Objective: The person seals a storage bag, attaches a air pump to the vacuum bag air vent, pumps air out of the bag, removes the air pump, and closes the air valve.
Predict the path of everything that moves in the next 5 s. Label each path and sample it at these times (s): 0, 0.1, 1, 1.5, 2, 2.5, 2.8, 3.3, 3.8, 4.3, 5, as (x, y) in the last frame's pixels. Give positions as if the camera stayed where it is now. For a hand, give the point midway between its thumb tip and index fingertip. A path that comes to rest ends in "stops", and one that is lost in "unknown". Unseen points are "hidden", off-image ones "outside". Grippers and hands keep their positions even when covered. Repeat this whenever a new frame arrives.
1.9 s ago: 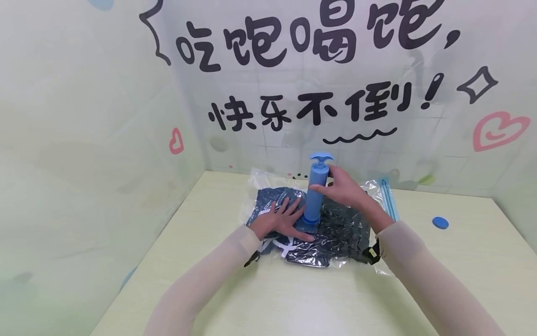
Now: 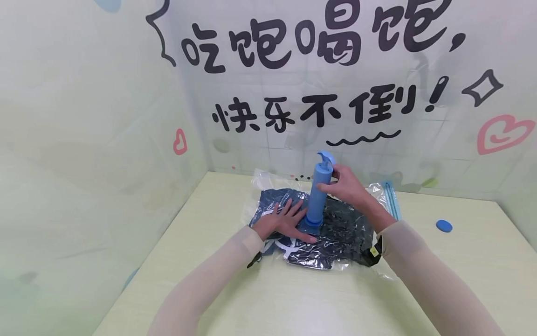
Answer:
blue hand air pump: (319, 190) (319, 191) (318, 192) (318, 190) (319, 190) (320, 192) (321, 191) (325, 191) (336, 191) (394, 173) (425, 180)
right hand: (309, 178) (309, 180) (307, 170) (309, 170) (313, 173) (310, 171) (311, 168) (321, 166) (337, 172) (388, 162) (417, 181)

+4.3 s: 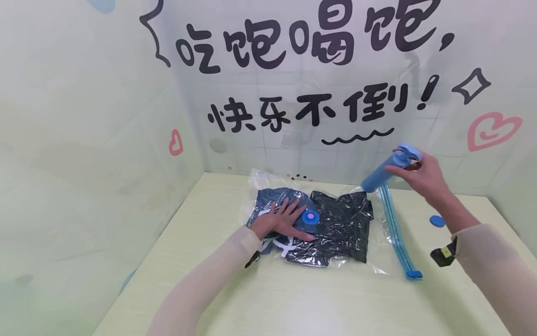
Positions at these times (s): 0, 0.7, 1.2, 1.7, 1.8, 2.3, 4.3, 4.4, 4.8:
blue hand air pump: (388, 171) (419, 177) (418, 196) (416, 213) (416, 215) (415, 217) (419, 219) stops
right hand: (382, 160) (410, 178) (406, 204) (405, 231) (405, 234) (407, 237) unknown

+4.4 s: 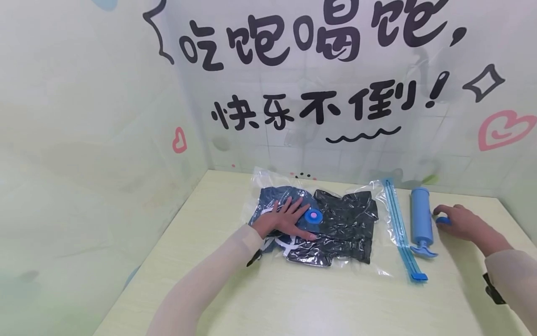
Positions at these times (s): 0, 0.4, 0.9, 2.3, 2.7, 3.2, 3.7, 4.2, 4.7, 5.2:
round blue valve cap: (443, 220) (446, 217) (451, 212) (340, 203) (321, 210) (314, 214) stops

